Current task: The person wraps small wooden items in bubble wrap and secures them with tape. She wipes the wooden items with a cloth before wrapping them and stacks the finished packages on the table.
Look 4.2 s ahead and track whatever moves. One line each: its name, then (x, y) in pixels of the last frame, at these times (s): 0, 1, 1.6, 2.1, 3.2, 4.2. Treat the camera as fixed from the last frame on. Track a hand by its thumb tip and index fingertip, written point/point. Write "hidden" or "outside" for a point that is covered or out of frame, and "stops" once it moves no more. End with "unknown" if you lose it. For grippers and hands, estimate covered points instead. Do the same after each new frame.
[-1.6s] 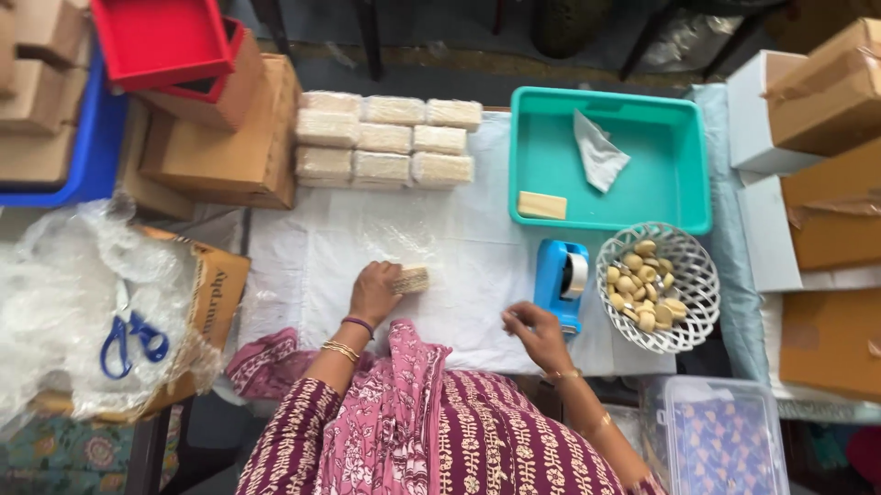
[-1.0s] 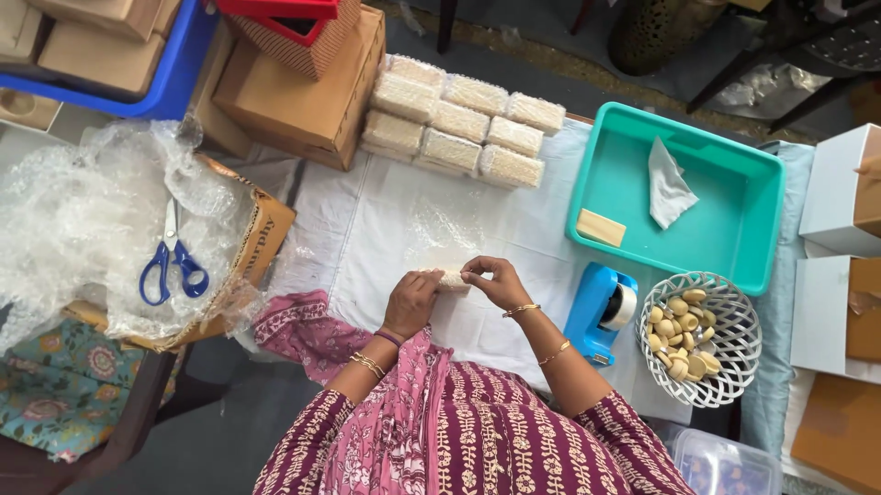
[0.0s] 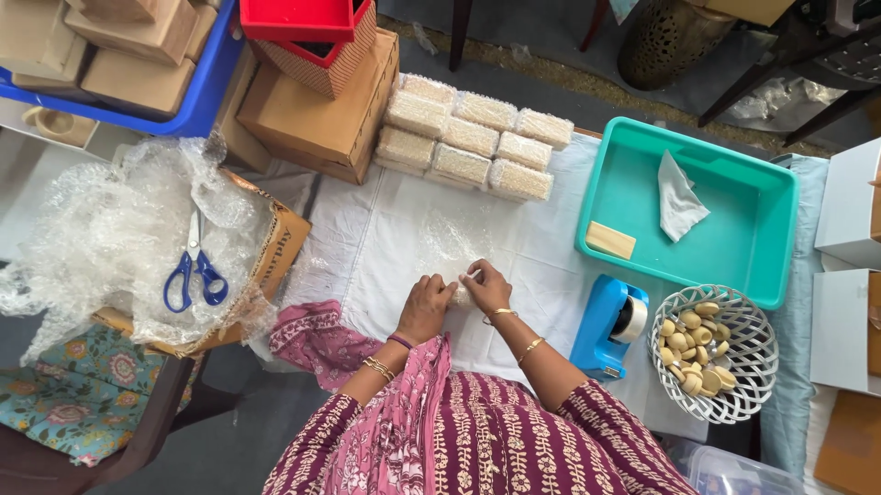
small wooden block in bubble wrap: (458, 292) (459, 266) (456, 241) (447, 242) (453, 245) (450, 253)
left hand: (446, 298)/(457, 281) (443, 283)/(445, 255) (445, 241)/(437, 231) (438, 223)/(428, 207) (441, 240)/(444, 230) (431, 242)/(421, 211)
right hand: (465, 280)/(472, 276) (460, 272)/(465, 252) (461, 222)/(464, 218) (453, 239)/(469, 189) (456, 243)/(458, 231) (456, 254)/(461, 240)

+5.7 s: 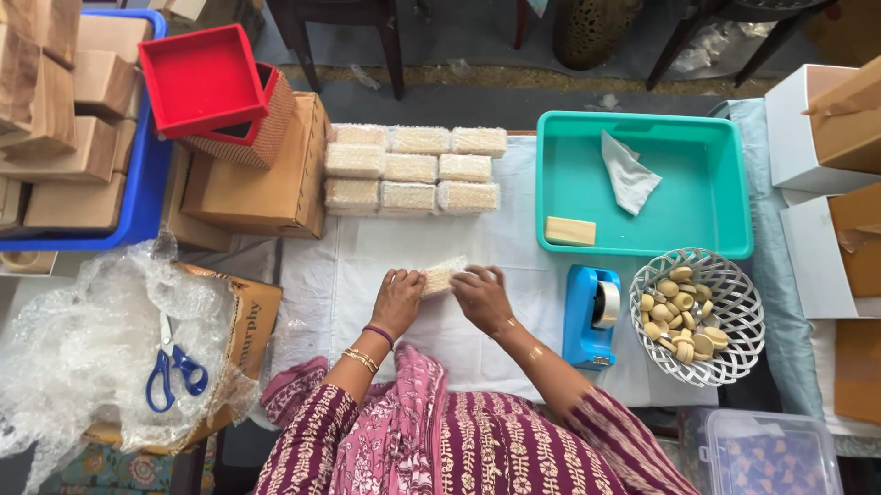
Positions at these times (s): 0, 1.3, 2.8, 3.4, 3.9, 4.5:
small wooden block in bubble wrap: (442, 278) (436, 275) (440, 275) (434, 276) (419, 277) (441, 283)
left hand: (418, 293)/(425, 276) (417, 296)/(420, 273) (414, 291)/(422, 270) (412, 293)/(421, 269) (421, 276)/(418, 266) (438, 283)/(446, 278)
right hand: (456, 291)/(449, 284) (596, 371)/(597, 371) (444, 310)/(452, 277) (443, 302)/(436, 265) (421, 312)/(440, 281) (451, 287)/(455, 270)

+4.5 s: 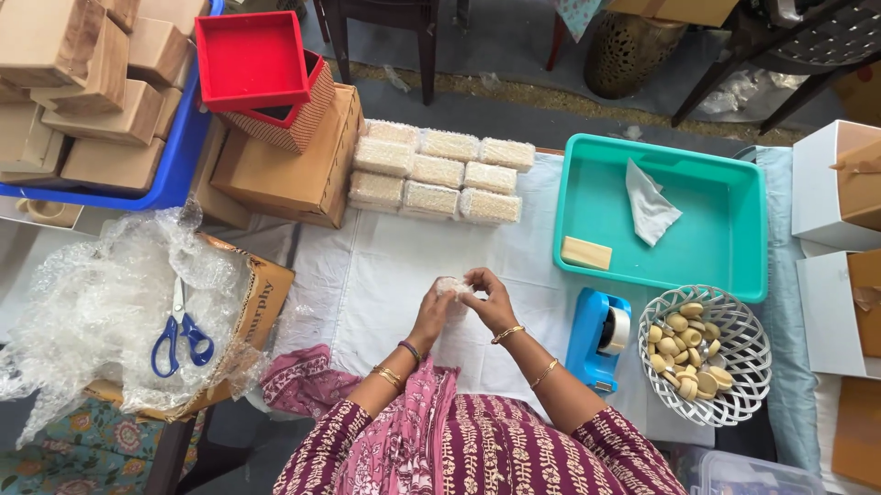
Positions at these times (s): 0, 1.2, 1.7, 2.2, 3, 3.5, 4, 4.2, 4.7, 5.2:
small wooden block in bubble wrap: (452, 290) (451, 304) (456, 314) (453, 318) (455, 317) (459, 316) (451, 311) stops
left hand: (448, 290)/(457, 286) (452, 300)/(458, 296) (457, 311)/(461, 288) (454, 315)/(460, 305) (461, 317)/(463, 302) (463, 321)/(457, 312) (451, 313)/(453, 306) (450, 308)/(451, 302) (454, 315)/(456, 310) (458, 314)/(455, 301)
right hand: (461, 295)/(466, 279) (465, 301)/(468, 292) (472, 315)/(467, 311) (464, 332)/(463, 321) (483, 323)/(488, 308) (605, 375)/(610, 372) (602, 389)/(602, 387) (591, 398)/(591, 398) (514, 365)/(516, 362) (459, 304)/(467, 300)

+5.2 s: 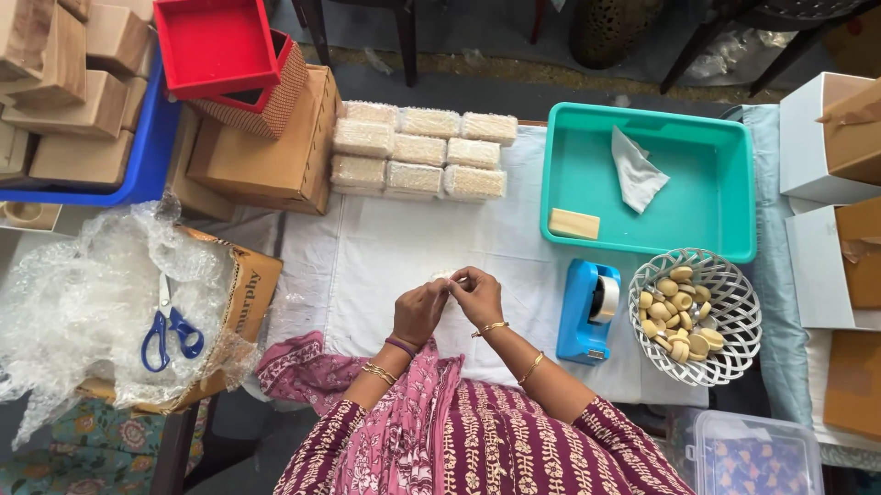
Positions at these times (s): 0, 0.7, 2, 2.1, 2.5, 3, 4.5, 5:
left hand: (447, 291)/(443, 279) (440, 300)/(443, 275) (444, 286)/(441, 276) (436, 278)/(438, 272) (455, 292)/(455, 272) (437, 281)/(449, 266) (435, 278)/(450, 276) (451, 282)/(447, 279)
right hand: (448, 282)/(457, 278) (441, 283)/(462, 276) (449, 307)/(451, 277) (449, 305)/(453, 275) (456, 300)/(459, 270) (463, 288)/(462, 274) (456, 285)/(458, 277) (478, 280)/(468, 256)

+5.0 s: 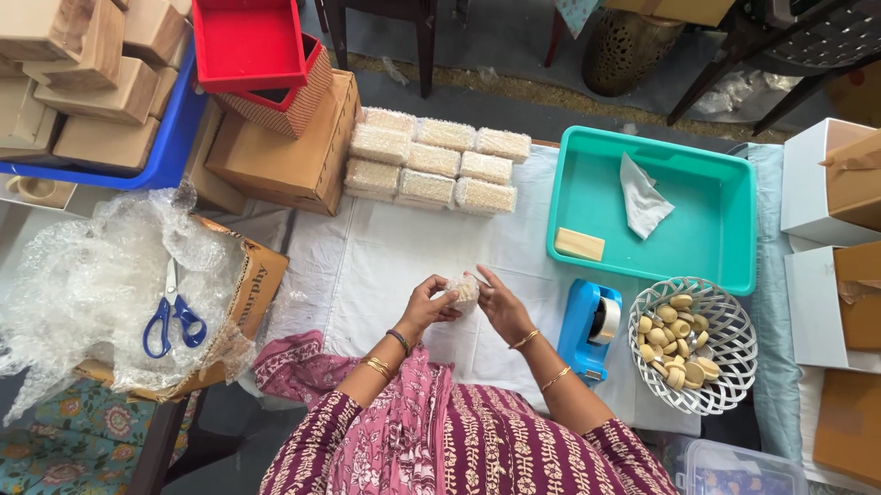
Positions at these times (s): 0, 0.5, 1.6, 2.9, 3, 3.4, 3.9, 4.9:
small wooden block in bubble wrap: (464, 290) (460, 294) (465, 308) (458, 309) (458, 308) (462, 310) stops
left hand: (456, 292)/(451, 288) (461, 298)/(457, 289) (464, 308)/(472, 285) (458, 315)/(470, 296) (457, 313)/(469, 294) (462, 312)/(472, 292) (466, 327)/(477, 303) (465, 325)/(477, 303)
right hand: (483, 291)/(474, 266) (467, 294)/(466, 286) (482, 321)/(468, 311) (596, 361)/(595, 362) (603, 367)/(598, 368) (577, 407)/(579, 406) (471, 314)/(473, 313) (470, 321)/(490, 312)

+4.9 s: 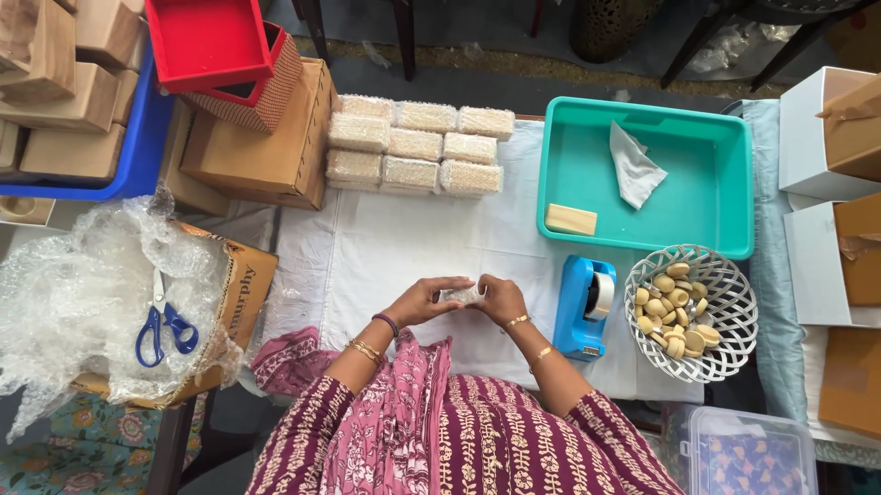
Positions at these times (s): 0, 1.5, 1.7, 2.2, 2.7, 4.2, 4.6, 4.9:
small wooden block in bubble wrap: (463, 294) (459, 295) (462, 295) (462, 298) (466, 299) (445, 288) stops
left hand: (460, 309)/(471, 287) (455, 302)/(463, 274) (457, 308)/(467, 277) (460, 309)/(472, 283) (464, 296)/(473, 281) (423, 313)/(426, 258) (426, 302)/(432, 270) (428, 301)/(432, 273)
right hand: (467, 305)/(486, 294) (555, 368)/(559, 370) (493, 332)/(494, 333) (458, 306)/(464, 311) (465, 315)/(465, 307) (463, 313)/(463, 271) (460, 307)/(456, 271) (458, 306)/(456, 272)

